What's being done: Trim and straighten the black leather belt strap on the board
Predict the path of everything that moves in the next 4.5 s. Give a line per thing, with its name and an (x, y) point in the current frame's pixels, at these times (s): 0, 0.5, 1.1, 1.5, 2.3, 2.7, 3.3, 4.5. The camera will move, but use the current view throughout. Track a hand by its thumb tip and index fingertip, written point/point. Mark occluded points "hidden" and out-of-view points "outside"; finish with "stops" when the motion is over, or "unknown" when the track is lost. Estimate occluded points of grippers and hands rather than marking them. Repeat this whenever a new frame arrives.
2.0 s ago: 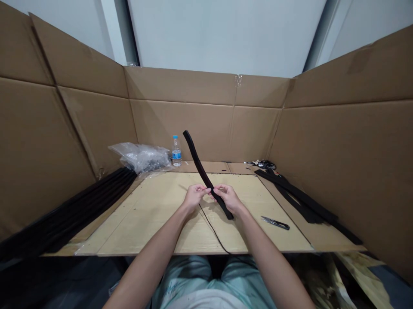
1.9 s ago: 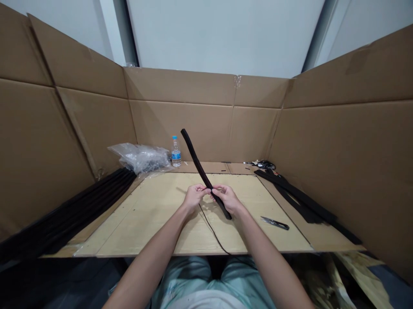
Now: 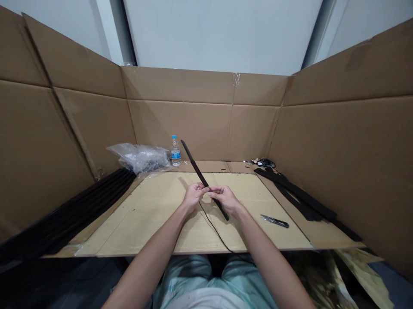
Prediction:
right hand: (207, 195)/(208, 192) (207, 196)/(215, 191) (212, 186)/(216, 189) (208, 195)/(209, 189) (213, 184)/(214, 192) (210, 189)/(212, 189) (208, 198)/(214, 192) (211, 187)/(213, 188)

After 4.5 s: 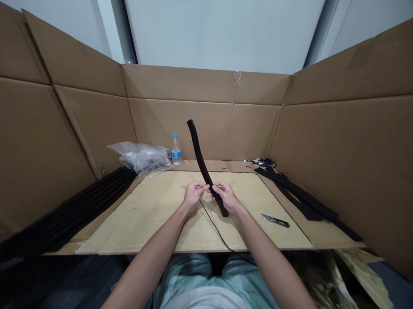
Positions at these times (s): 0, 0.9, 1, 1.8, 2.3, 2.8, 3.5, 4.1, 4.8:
right hand: (212, 187)/(214, 187) (213, 184)/(215, 191) (213, 184)/(215, 191) (207, 193)/(208, 192) (211, 188)/(216, 188) (209, 190)/(208, 184) (212, 186)/(214, 188) (207, 195)/(208, 189) (210, 187)/(214, 188)

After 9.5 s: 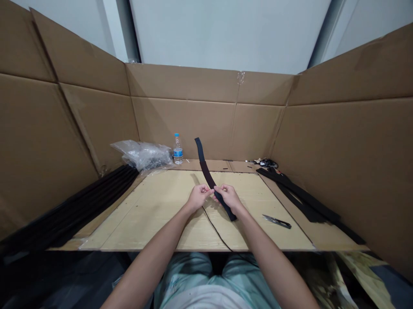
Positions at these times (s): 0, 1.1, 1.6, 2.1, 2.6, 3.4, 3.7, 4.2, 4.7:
right hand: (212, 186)/(220, 192) (210, 191)/(219, 192) (209, 192)/(220, 192) (210, 194)/(220, 193) (210, 195)/(220, 194) (209, 195)/(219, 194) (210, 197)/(219, 197) (210, 197)/(219, 194) (213, 191)/(216, 191)

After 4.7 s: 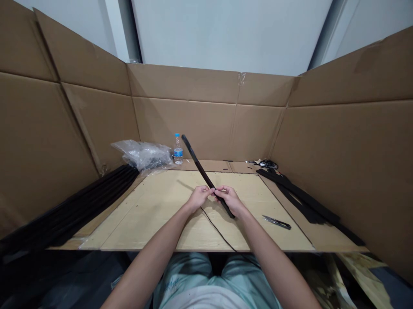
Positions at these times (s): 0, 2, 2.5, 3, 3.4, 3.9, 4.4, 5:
black leather strap: (206, 178) (209, 188) (209, 182) (209, 182) (210, 183) (210, 186) stops

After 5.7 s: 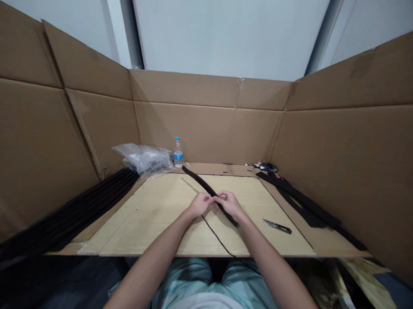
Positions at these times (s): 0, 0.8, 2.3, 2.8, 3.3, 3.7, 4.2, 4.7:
black leather strap: (210, 191) (210, 189) (205, 181) (209, 182) (208, 182) (206, 184) (207, 189) (208, 185)
right hand: (211, 197)/(217, 199) (212, 200)/(212, 195) (213, 195)/(211, 188) (211, 199)/(212, 196) (214, 191)/(216, 196) (213, 193)/(214, 197) (211, 197)/(214, 199) (213, 194)/(212, 197)

